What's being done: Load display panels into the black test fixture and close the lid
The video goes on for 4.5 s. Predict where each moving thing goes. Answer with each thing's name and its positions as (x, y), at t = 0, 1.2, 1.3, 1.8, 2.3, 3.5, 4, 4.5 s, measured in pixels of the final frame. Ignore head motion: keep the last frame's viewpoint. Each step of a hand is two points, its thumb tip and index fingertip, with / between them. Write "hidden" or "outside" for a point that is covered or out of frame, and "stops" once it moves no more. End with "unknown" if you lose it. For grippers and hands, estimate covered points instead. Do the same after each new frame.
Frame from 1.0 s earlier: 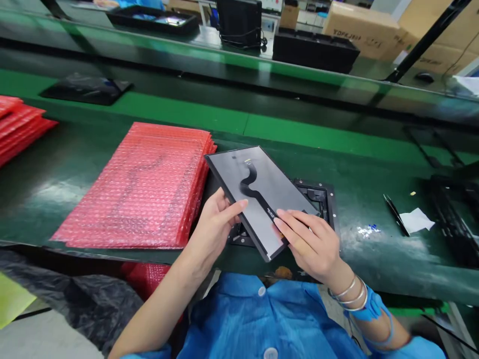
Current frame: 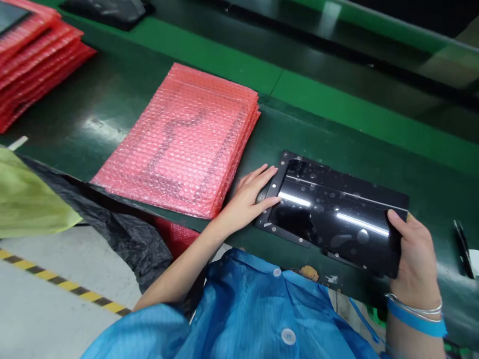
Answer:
display panel with black glass and silver back: (341, 212) (333, 207) (333, 206) (332, 201) (370, 208) (412, 195) (448, 146) (401, 156)
left hand: (280, 198)/(280, 171) (283, 206)/(290, 186) (283, 203)/(290, 186) (357, 271)/(366, 242) (361, 227)/(359, 207) (316, 142)/(297, 157) unknown
right hand: (381, 213)/(384, 208) (378, 206)/(384, 208) (381, 203)/(385, 217) (375, 184)/(395, 207) (410, 176)/(403, 194) (431, 179)/(399, 202) (431, 188)/(380, 208) (420, 185)/(382, 207)

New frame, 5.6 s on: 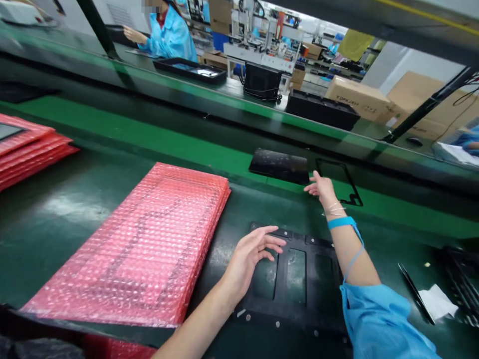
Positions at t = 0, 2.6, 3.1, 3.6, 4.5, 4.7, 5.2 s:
display panel with black glass and silver back: hidden (209, 232) (186, 240) (169, 244) (348, 237) (334, 272) (321, 283)
right hand: (315, 170)/(310, 181) (415, 334)/(374, 310) (401, 324)/(400, 330) (389, 290)/(385, 307) (393, 272)/(392, 272) (368, 278)/(373, 277) (348, 278)/(350, 273)

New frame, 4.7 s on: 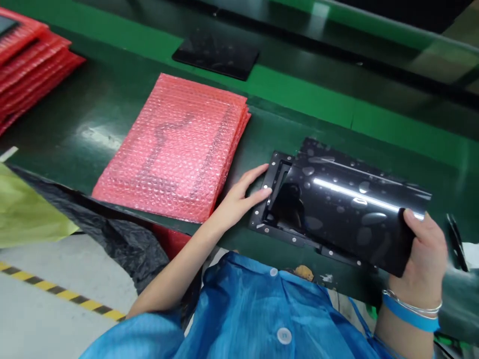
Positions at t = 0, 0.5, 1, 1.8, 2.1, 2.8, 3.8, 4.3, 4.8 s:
display panel with black glass and silver back: (352, 207) (334, 213) (335, 211) (331, 211) (321, 205) (315, 202) (366, 203) (351, 173) (381, 162)
left hand: (272, 191)/(270, 166) (278, 206)/(276, 171) (276, 204)/(281, 178) (277, 207)/(284, 187) (274, 204)/(282, 186) (354, 271)/(364, 248) (345, 173)/(347, 160) (271, 133)/(269, 148) unknown
right hand: (402, 211)/(407, 212) (374, 210)/(377, 207) (373, 209)/(377, 203) (368, 205)/(370, 199) unknown

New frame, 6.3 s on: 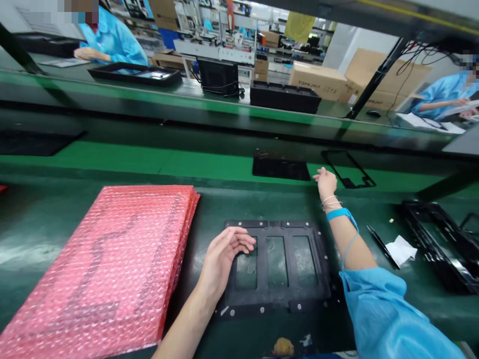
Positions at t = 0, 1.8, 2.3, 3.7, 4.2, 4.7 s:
display panel with black glass and silver back: hidden hidden (129, 245) (130, 242) (202, 232) (322, 214)
pink bubble wrap sleeve: (109, 267) (129, 255) outside hidden hidden hidden
left hand: (241, 230)/(247, 234) (123, 274)/(116, 281) (91, 344)/(72, 352) (97, 257)/(84, 264) (172, 271)/(165, 248) (240, 266)/(241, 230)
right hand: (314, 166)/(315, 168) (332, 295)/(316, 284) (330, 295)/(315, 284) (311, 254)/(303, 252) (303, 290)/(298, 266) (332, 249)/(306, 227)

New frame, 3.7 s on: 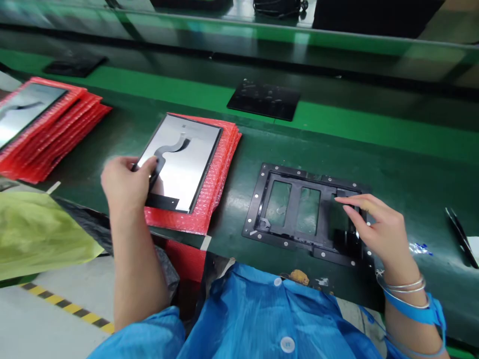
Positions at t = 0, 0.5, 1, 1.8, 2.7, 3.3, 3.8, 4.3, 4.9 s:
display panel with black glass and silver back: (180, 162) (235, 164) (378, 169) (333, 214) (334, 214) (337, 215) (330, 214) (308, 209) (299, 207)
left hand: (155, 162)/(148, 165) (205, 179)/(202, 163) (269, 185)/(274, 154) (269, 210)/(265, 176) (267, 210)/(273, 190) (266, 211)/(273, 193) (264, 209)/(273, 194) (311, 236)/(319, 215) (350, 269)/(360, 247)
right hand: (347, 208)/(337, 204) (331, 233)/(337, 206) (388, 202)/(353, 175) (366, 207)/(375, 207) (355, 207)/(363, 206) (357, 203)/(363, 200) unknown

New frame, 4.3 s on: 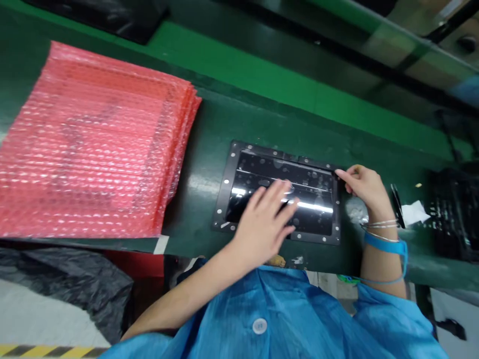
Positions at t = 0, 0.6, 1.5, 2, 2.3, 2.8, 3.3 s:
display panel with black glass and silver back: (281, 193) (280, 194) (304, 191) (294, 186) (280, 161) (310, 145) (314, 137)
left hand: (289, 223)/(297, 201) (322, 248)/(330, 227) (301, 156)/(302, 133) (252, 131)/(241, 150) unknown
right hand: (336, 168)/(347, 181) (325, 166)/(339, 177) (365, 161)/(356, 184) (359, 159)/(342, 181) (348, 168)/(333, 190) (364, 161)/(344, 177) (362, 161)/(350, 170)

